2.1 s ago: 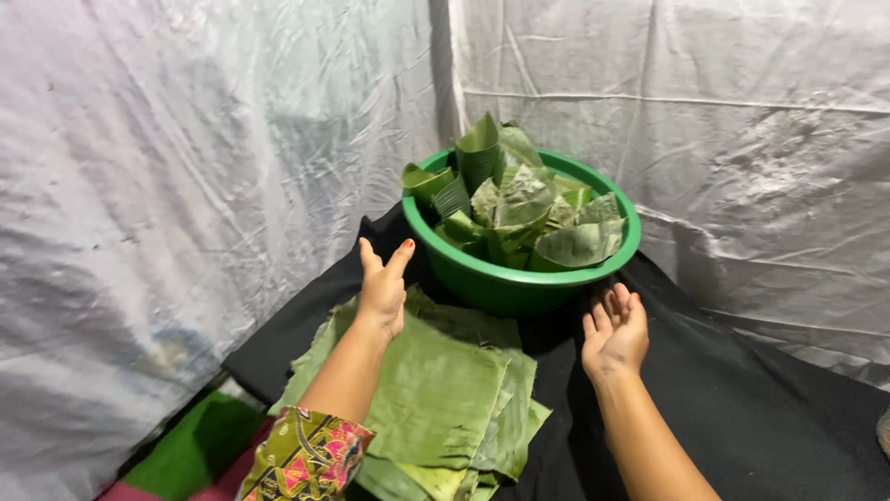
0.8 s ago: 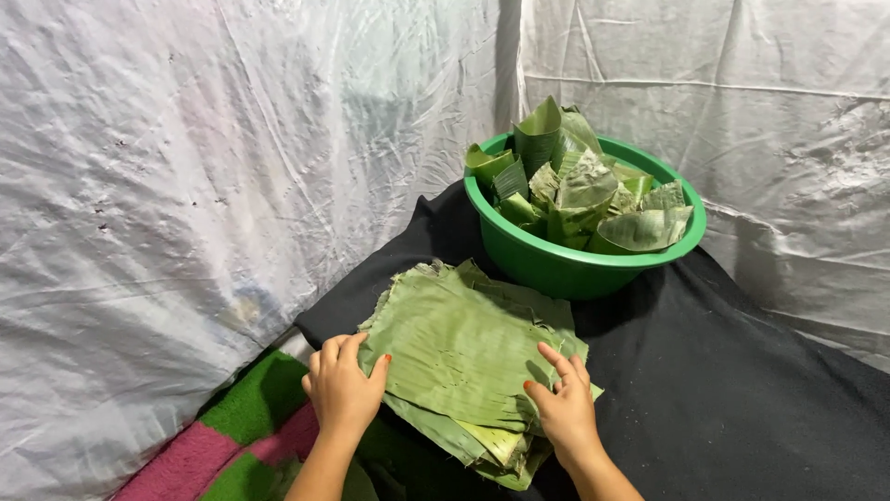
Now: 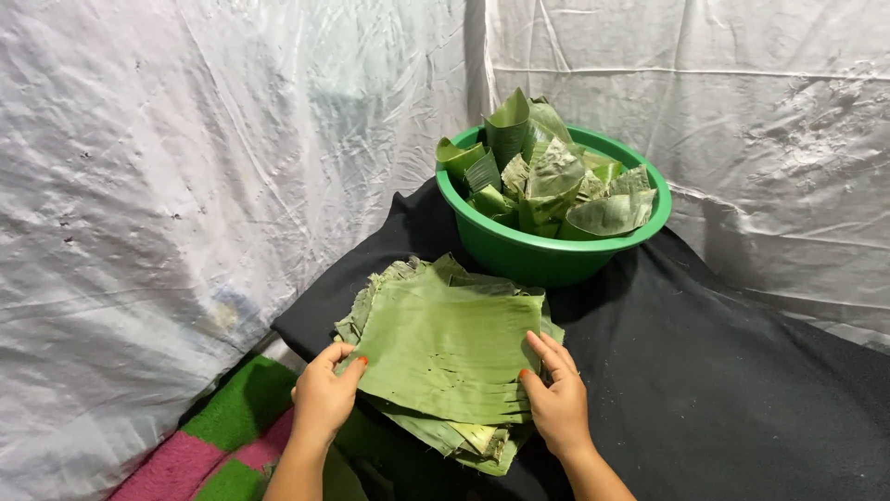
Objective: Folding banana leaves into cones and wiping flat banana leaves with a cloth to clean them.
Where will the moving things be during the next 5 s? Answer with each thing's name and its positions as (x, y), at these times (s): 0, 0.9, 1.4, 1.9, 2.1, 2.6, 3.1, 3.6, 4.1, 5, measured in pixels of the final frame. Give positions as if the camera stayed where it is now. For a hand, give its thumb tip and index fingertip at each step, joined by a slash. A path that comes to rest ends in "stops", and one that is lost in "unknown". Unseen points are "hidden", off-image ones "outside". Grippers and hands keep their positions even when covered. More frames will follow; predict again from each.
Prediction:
flat rectangular banana leaf: (449, 351) (497, 337) (587, 359) (704, 398) (747, 414) (757, 444) (769, 443) (760, 442) stops
white checkered cloth: hidden hidden outside outside outside outside outside outside outside (857, 435)
left hand: (360, 362)/(360, 362) (389, 359)/(386, 353) (472, 370)/(471, 365) (578, 391)/(577, 390) (617, 405)/(614, 394) (656, 431)/(663, 390) (686, 441)/(687, 396) (678, 444)/(680, 387) stops
right hand: (527, 372)/(528, 335) (592, 375)/(606, 335) (699, 413)/(717, 370) (828, 470)/(856, 430) (871, 491)/outside outside/(880, 466) (884, 498)/(874, 467) (871, 497)/(858, 466) outside (845, 458)/(886, 434)

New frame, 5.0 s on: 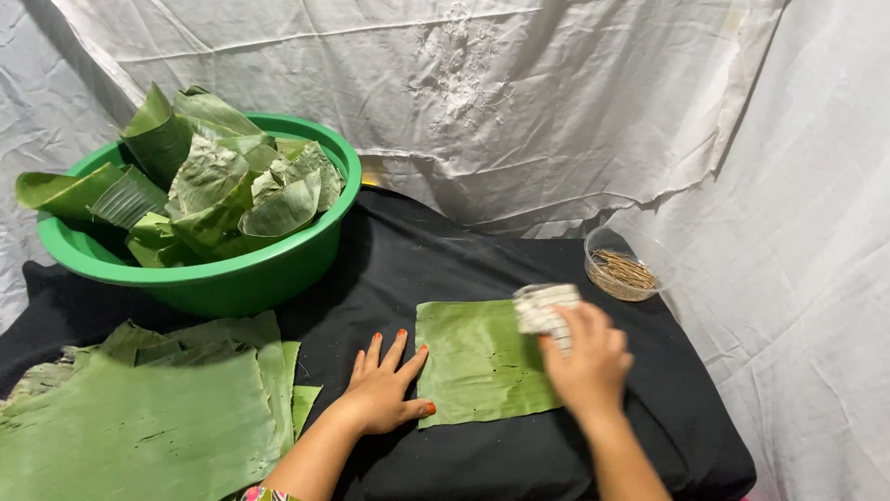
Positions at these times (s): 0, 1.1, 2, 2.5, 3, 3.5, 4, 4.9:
white checkered cloth: (552, 317) (528, 341) (523, 342) (489, 345) (491, 341) (523, 336) (467, 337) (481, 341)
right hand: (545, 343)/(561, 310) (511, 354)/(523, 319) (513, 356)/(522, 318) (473, 363)/(486, 323) (480, 358)/(488, 319) (510, 348)/(522, 313) (459, 352)/(467, 313) (468, 358)/(482, 318)

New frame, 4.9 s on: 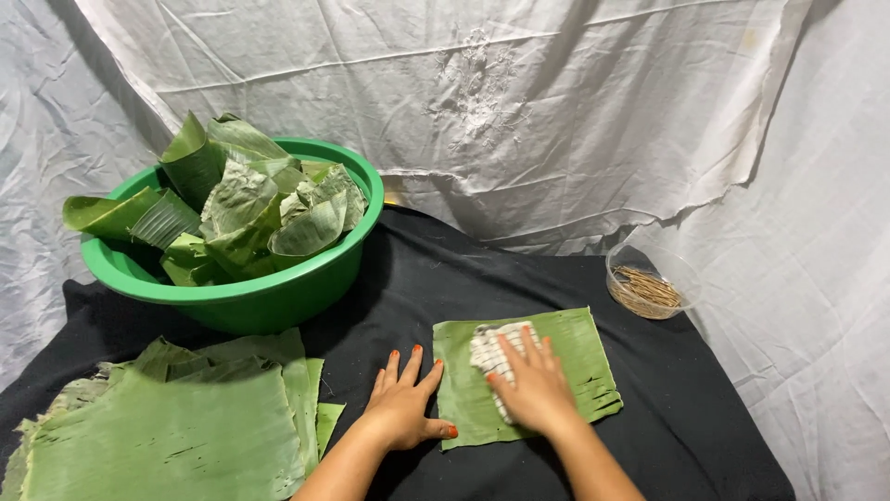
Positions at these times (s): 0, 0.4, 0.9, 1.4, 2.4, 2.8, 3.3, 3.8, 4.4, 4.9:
white checkered cloth: (502, 358) (496, 362) (559, 354) (485, 371) (487, 366) (532, 345) (561, 322) (525, 375) stops
left hand: (455, 434)/(440, 363) (455, 433)/(439, 363) (455, 434)/(439, 363) (454, 434)/(439, 363) (454, 435)/(439, 362) (453, 434)/(438, 363) (452, 437)/(438, 362) (452, 436)/(440, 362) (450, 436)/(439, 364) (561, 433)/(534, 363)
right hand: (489, 375)/(502, 335) (487, 383)/(499, 339) (553, 368)/(561, 333) (475, 395)/(483, 351) (476, 388)/(483, 345) (520, 357)/(535, 321) (561, 339)/(570, 308) (537, 371)/(544, 339) (589, 378)/(591, 347) (591, 379)/(592, 346)

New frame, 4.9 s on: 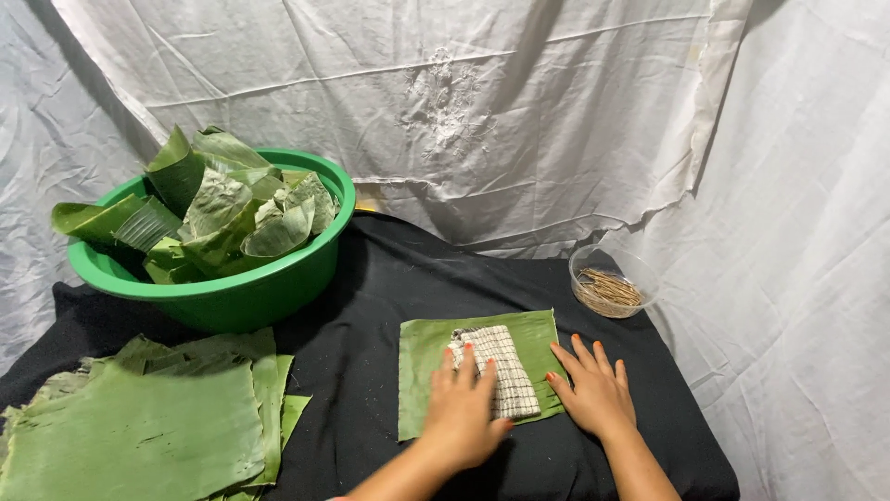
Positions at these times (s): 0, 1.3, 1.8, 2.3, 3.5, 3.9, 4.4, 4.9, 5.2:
white checkered cloth: (494, 370) (427, 364) (483, 365) (426, 368) (440, 365) (434, 361) (470, 354) (422, 344) (435, 342)
left hand: (513, 424)/(492, 358) (473, 380)/(459, 346) (538, 389)/(519, 352) (473, 389)/(461, 352) (489, 385)/(473, 345) (489, 379)/(466, 342) (519, 376)/(506, 338) (469, 361)/(455, 326) (487, 355)/(468, 322)

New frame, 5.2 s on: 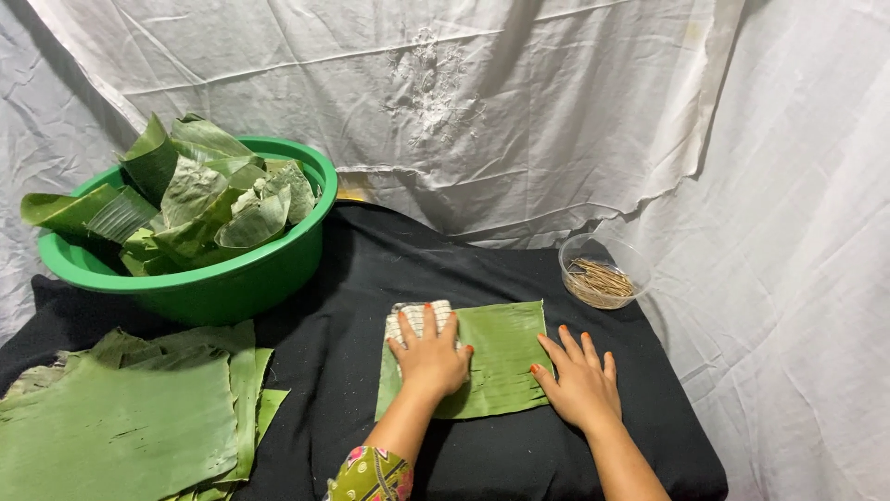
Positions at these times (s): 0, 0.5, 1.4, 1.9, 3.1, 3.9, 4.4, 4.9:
white checkered cloth: (421, 333) (456, 341) (465, 351) (433, 356) (437, 361) (467, 362) (438, 364) (423, 368)
left hand: (470, 345)/(452, 312) (499, 363)/(488, 327) (511, 376)/(500, 338) (478, 375)/(467, 337) (483, 386)/(472, 346) (517, 388)/(502, 346) (485, 390)/(471, 348) (471, 385)/(456, 345)

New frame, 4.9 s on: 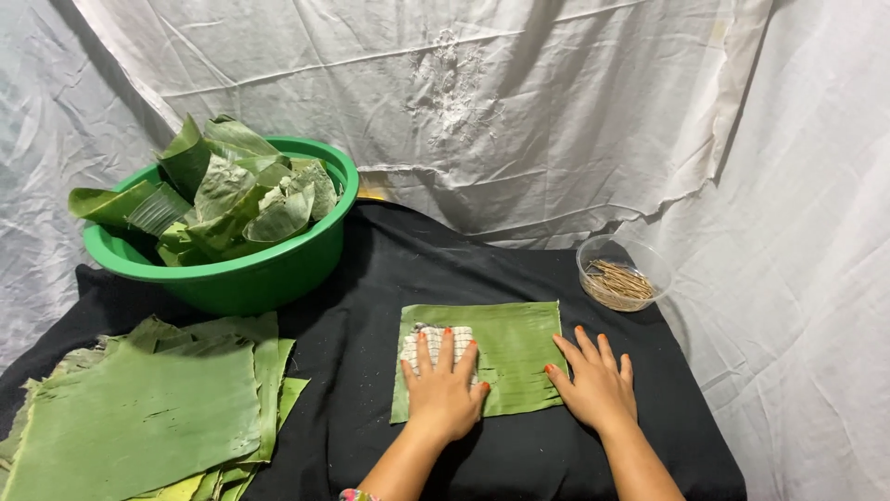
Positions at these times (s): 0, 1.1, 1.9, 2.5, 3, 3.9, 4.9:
white checkered cloth: (438, 359) (416, 327) (326, 335) (307, 345) stops
left hand: (486, 381)/(472, 341) (419, 350)/(438, 316) (360, 350)/(363, 322) (407, 434)/(412, 399) (400, 393)/(407, 389) (376, 340)/(382, 339) (401, 321)/(405, 300)
right hand: (549, 366)/(556, 336) (549, 367)/(555, 337) (548, 367)/(555, 337) (549, 367)/(554, 341) (547, 414)/(540, 389) (592, 374)/(582, 367) (558, 320)/(559, 313)

